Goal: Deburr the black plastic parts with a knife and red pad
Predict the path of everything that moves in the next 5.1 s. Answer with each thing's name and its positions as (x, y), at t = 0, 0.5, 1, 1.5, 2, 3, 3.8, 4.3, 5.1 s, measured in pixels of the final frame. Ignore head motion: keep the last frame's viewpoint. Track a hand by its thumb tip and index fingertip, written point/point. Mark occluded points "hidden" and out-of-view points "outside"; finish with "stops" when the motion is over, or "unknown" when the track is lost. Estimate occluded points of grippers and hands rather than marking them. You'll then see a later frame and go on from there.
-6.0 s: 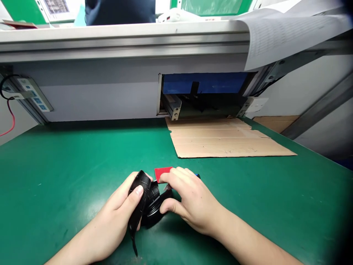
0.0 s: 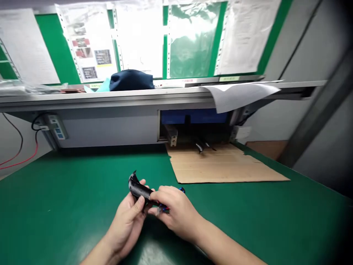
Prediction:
blue craft knife: (180, 191) (177, 185) (185, 190) (183, 191) (180, 196) (173, 206) (176, 194) (186, 186) (190, 190)
pointed black plastic shell: (142, 191) (140, 194) (142, 197) (142, 199) (144, 201) (144, 192) (145, 194) (144, 184) (146, 186)
left hand: (144, 193)/(145, 180) (141, 199)/(141, 187) (142, 202)/(142, 190) (142, 204)/(142, 191) (144, 206)/(144, 192) (143, 194)/(147, 188) (134, 192)/(145, 190) (144, 199)/(142, 186) (145, 205)/(146, 196)
right hand: (151, 214)/(152, 204) (158, 207)/(156, 194) (159, 212)/(164, 207) (160, 214)/(164, 208) (163, 215)/(167, 216) (160, 204)/(163, 204) (150, 214)/(150, 214) (158, 207)/(161, 196) (156, 215)/(168, 210)

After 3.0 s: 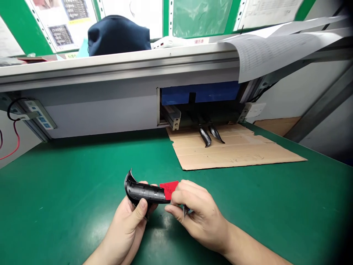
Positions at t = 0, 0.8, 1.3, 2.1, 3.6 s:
blue craft knife: (186, 210) (188, 192) (202, 183) (208, 188) (189, 213)
pointed black plastic shell: (146, 192) (148, 192) (145, 180) (148, 184) (143, 203)
pointed black plastic shell: hidden (141, 203) (146, 198) (146, 206) (153, 188)
left hand: (145, 196)/(150, 186) (133, 191)/(147, 187) (146, 204)/(143, 181) (148, 211)/(149, 195) (140, 205)/(134, 178)
right hand: (168, 208)/(172, 208) (156, 221)/(156, 217) (167, 215)/(167, 194) (165, 225)/(178, 211) (166, 210)/(171, 216)

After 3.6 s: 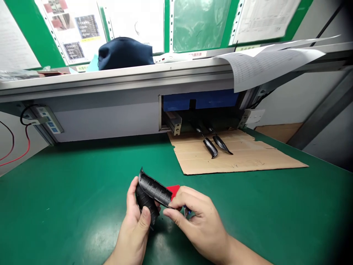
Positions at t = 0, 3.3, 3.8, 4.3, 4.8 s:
blue craft knife: (188, 212) hidden (280, 198) (215, 180) (234, 203)
black sprue with molded parts: (213, 142) (227, 144) (115, 175) (120, 185) (126, 194)
left hand: (144, 204)/(137, 181) (165, 227)/(160, 198) (126, 176)/(131, 175) (129, 180)/(133, 182) (137, 187)/(143, 199)
right hand: (167, 209)/(172, 215) (230, 152)/(231, 158) (221, 178)/(227, 172) (208, 181)/(210, 173) (166, 190)/(163, 179)

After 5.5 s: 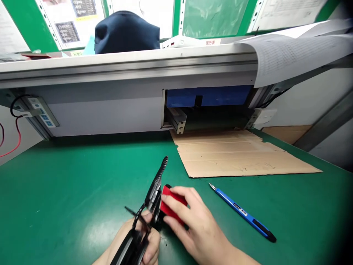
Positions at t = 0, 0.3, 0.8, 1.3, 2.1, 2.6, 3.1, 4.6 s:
red square pad: (173, 204) (167, 208) (171, 206) (162, 222) (170, 212) (185, 197) (183, 193) (183, 193)
black sprue with molded parts: (142, 219) (138, 222) (139, 224) (137, 225) (142, 233) (145, 240) (171, 255) (153, 209)
left hand: (151, 209)/(144, 255) (150, 210)/(151, 246) (150, 213)/(162, 230) (150, 212)/(141, 253) (150, 215)/(162, 226) (149, 217)/(153, 193) (176, 263)/(168, 248) (138, 202)/(140, 201)
right hand: (172, 213)/(163, 197) (169, 223)/(159, 208) (172, 222)/(161, 210) (169, 230)/(157, 218) (190, 223)/(168, 223) (202, 200)/(191, 191) (182, 262)/(183, 252) (199, 242)/(192, 207)

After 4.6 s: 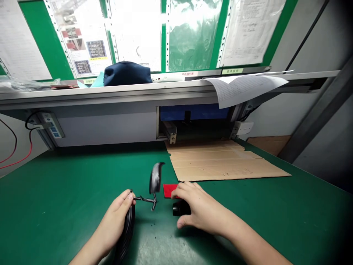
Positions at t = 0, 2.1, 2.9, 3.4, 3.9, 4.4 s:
blue craft knife: (213, 203) (213, 203) (181, 184) (191, 192) (192, 198) (188, 194)
curved black plastic shell: hidden (150, 221) (150, 225) (149, 231) (149, 236) (147, 225)
left hand: (133, 193)/(135, 195) (151, 232)/(164, 212) (148, 210)/(161, 213) (155, 218)/(160, 239) (152, 223)/(156, 242) (145, 210)/(152, 201)
right hand: (178, 224)/(174, 199) (142, 232)/(140, 213) (184, 185)/(177, 180) (160, 227)/(165, 212) (158, 226)/(170, 223) (158, 223)/(166, 211)

